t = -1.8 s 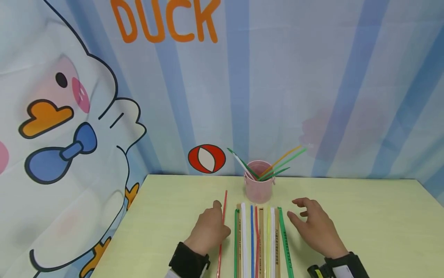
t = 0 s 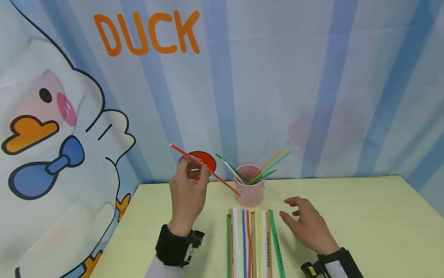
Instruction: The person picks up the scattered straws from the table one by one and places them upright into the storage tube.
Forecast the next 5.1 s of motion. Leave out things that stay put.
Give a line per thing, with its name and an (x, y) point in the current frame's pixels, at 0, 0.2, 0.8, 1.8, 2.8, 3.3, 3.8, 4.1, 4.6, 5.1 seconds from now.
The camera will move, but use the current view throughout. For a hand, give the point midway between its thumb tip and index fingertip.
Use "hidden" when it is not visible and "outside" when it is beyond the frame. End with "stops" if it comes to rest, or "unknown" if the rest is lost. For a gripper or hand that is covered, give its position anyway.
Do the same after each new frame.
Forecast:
thin red straw: (205, 170) (207, 164) (222, 168) (228, 170) stops
left hand: (206, 164) (207, 160) (223, 165) (224, 183) unknown

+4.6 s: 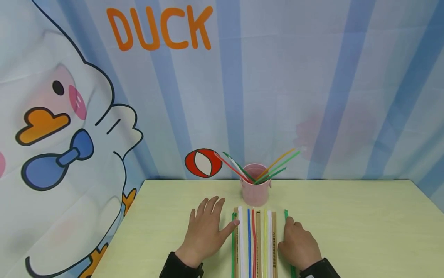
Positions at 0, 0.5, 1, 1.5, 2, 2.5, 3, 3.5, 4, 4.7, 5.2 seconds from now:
green paper-wrapped straw: (290, 246) (290, 246) (291, 238) (300, 218) (307, 197) (301, 165) (276, 170) (268, 176) stops
right hand: (282, 227) (282, 227) (283, 221) (296, 197) (300, 180) (295, 157) (276, 163) (268, 173) (268, 175) (279, 191) (281, 207)

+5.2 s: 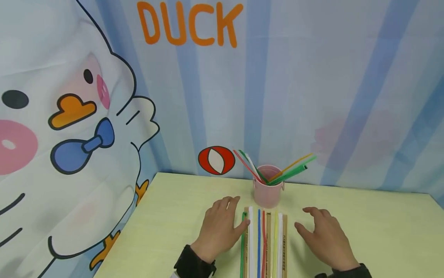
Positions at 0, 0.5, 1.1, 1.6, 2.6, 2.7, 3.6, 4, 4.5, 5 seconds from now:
green paper-wrapped straw: (243, 246) (243, 246) (237, 246) (233, 243) (234, 191) (236, 184) (247, 169) (252, 174) (260, 181) (258, 180)
left hand: (242, 204) (244, 222) (240, 225) (237, 221) (235, 185) (236, 180) (245, 165) (250, 173) (249, 181) (244, 193)

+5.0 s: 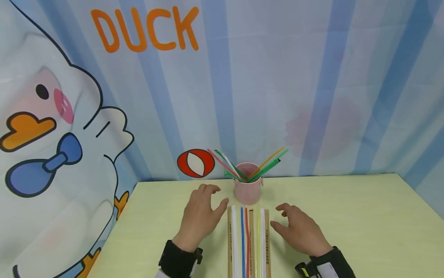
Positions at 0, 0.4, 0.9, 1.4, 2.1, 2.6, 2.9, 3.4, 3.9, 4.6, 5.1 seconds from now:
brown paper-wrapped straw: (268, 245) (268, 245) (267, 244) (269, 244) (274, 244) (273, 244) (275, 244) (284, 234) (283, 218) (295, 167) (274, 164)
left hand: (223, 192) (225, 202) (223, 203) (224, 205) (226, 206) (227, 207) (227, 207) (227, 207) (225, 205) stops
right hand: (269, 210) (267, 221) (265, 232) (266, 235) (267, 235) (266, 234) (265, 232) (274, 218) (280, 196) (286, 163) (268, 160)

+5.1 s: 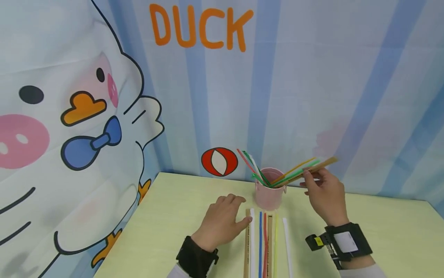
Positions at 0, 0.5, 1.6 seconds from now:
brown paper-wrapped straw: (305, 173) (290, 181) (290, 180)
right hand: (297, 168) (286, 176) (293, 194)

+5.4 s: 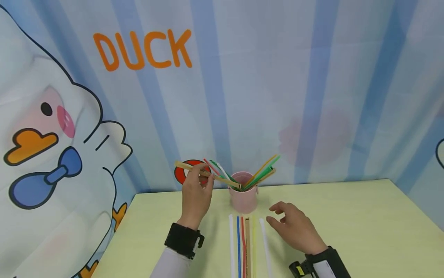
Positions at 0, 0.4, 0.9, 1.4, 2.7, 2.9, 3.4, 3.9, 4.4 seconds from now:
brown paper-wrapped straw: (208, 175) (216, 176) (224, 179) stops
left hand: (213, 169) (220, 171) (226, 174) (228, 179) (221, 210) unknown
right hand: (264, 208) (264, 208) (263, 209) (263, 211) (261, 213) (261, 215) (260, 230) (261, 238) (264, 235)

